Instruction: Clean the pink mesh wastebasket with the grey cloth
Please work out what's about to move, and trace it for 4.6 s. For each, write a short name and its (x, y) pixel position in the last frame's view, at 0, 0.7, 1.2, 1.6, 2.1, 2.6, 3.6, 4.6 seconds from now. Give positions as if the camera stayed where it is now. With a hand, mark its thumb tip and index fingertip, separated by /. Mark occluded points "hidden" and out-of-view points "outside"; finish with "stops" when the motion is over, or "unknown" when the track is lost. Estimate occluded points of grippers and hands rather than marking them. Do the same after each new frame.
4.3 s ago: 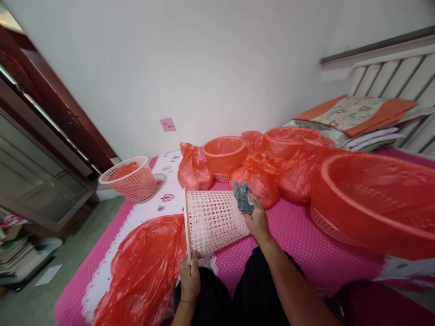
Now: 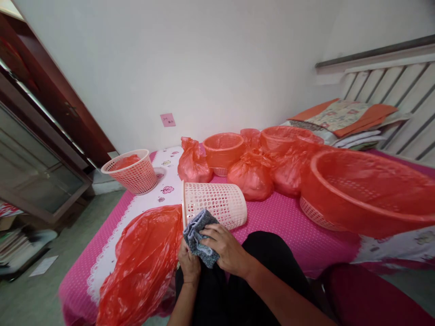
grey cloth: (200, 236) (266, 199) (240, 195) (235, 192) (218, 190) (200, 191) (195, 202) (200, 214)
right hand: (211, 250)/(196, 244) (269, 198)/(268, 194) (240, 205)/(238, 191) (231, 202)/(230, 188) (214, 203)/(213, 188) (197, 206)/(194, 189) (193, 223)/(186, 203) (197, 242)/(193, 218)

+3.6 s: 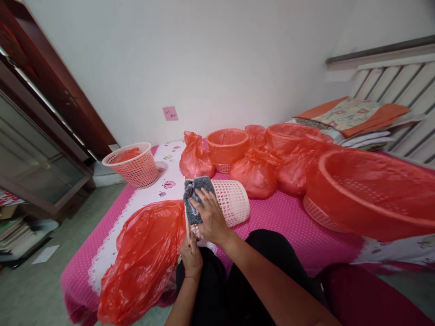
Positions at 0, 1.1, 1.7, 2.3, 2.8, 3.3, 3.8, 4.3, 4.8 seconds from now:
grey cloth: (198, 197) (203, 210) (245, 201) (255, 205) (260, 202) (265, 199) (251, 195) (249, 195) (238, 198)
left hand: (191, 232)/(193, 226) (192, 231)/(198, 231) (192, 231)/(199, 237) (191, 223)/(180, 214) (201, 195)/(201, 203) (210, 211)/(212, 217) (221, 229)/(220, 223) (222, 233)/(221, 225) (223, 234)/(222, 226)
right hand: (196, 219)/(189, 198) (199, 238)/(196, 214) (246, 215)/(241, 198) (254, 203)/(252, 198) (257, 202)/(256, 195) (267, 200)/(267, 194) (249, 207)/(251, 191) (247, 210)/(247, 192) (237, 216)/(233, 195)

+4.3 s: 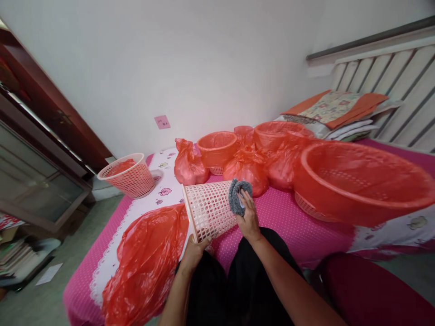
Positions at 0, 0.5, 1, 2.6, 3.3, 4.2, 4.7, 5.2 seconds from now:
grey cloth: (239, 196) (227, 200) (214, 203) (204, 214) (206, 223) (236, 215) (244, 208) (248, 212)
right hand: (238, 210)/(236, 192) (228, 216)/(222, 197) (212, 225)/(209, 202) (206, 234)/(194, 220) (210, 244)/(198, 234) (240, 229)/(231, 221) (244, 221)/(241, 207) (250, 213)/(249, 204)

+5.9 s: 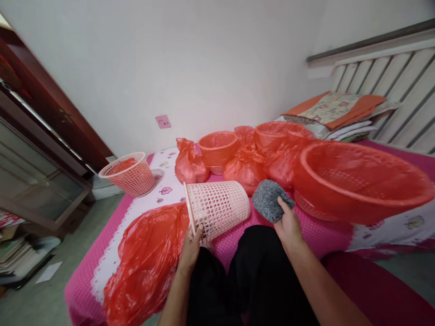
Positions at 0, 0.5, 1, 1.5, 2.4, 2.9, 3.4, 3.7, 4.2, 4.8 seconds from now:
grey cloth: (271, 200) (244, 196) (230, 192) (206, 198) (202, 212) (205, 222) (213, 230) (225, 224) (253, 209) (249, 213)
left hand: (204, 222)/(205, 216) (206, 228)/(210, 222) (205, 227)/(210, 223) (205, 228)/(210, 221) (206, 231)/(210, 228) (206, 230)/(204, 241) (208, 231)/(210, 228) (208, 230)/(210, 223) (209, 235)/(211, 226) (197, 210)/(197, 215)
right hand: (278, 196)/(276, 193) (241, 204)/(246, 189) (230, 206)/(225, 190) (209, 217)/(198, 197) (202, 231)/(192, 211) (208, 240)/(197, 226) (223, 243)/(206, 234) (236, 236)/(221, 229) (252, 214)/(254, 200) (249, 219)/(249, 204)

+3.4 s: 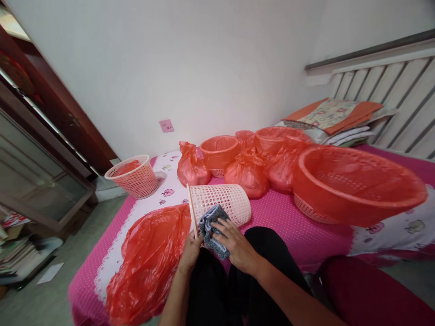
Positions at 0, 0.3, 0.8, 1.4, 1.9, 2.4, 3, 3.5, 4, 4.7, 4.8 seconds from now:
grey cloth: (214, 230) (226, 225) (253, 210) (250, 215) (265, 201) (251, 197) (244, 193) (229, 196) (210, 200) (205, 207) (204, 208)
left hand: (209, 230)/(211, 228) (209, 229)/(211, 223) (210, 234)/(212, 226) (199, 210)/(199, 215) (200, 211)/(204, 216) (204, 210)/(207, 218) (210, 223)/(213, 216) (211, 223)/(214, 214) (212, 225)/(213, 218) (213, 231)/(212, 227) (212, 232)/(211, 228)
right hand: (224, 242)/(207, 234) (237, 236)/(222, 229) (253, 216)/(254, 202) (249, 221)/(249, 206) (264, 199)/(263, 196) (248, 199)/(250, 190) (246, 205)/(242, 190) (230, 210)/(223, 191) (216, 218)/(201, 196) (207, 222)/(194, 205) (207, 223)/(195, 206)

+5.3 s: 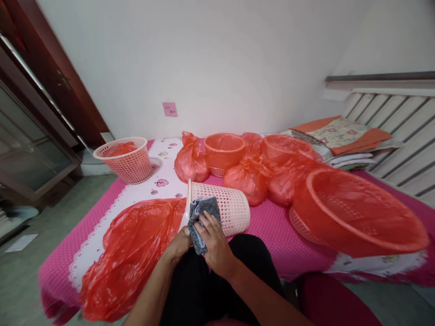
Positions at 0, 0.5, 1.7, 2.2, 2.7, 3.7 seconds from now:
grey cloth: (203, 223) (206, 230) (250, 217) (250, 217) (259, 207) (242, 207)
left hand: (204, 237)/(206, 233) (207, 239)/(203, 241) (209, 236)/(210, 231) (211, 212)/(206, 210) (211, 229)/(208, 221) (192, 208)/(204, 209)
right hand: (205, 240)/(192, 223) (213, 249)/(196, 231) (253, 228)/(244, 213) (252, 228)/(244, 213) (258, 214)/(260, 198) (239, 221)/(238, 202)

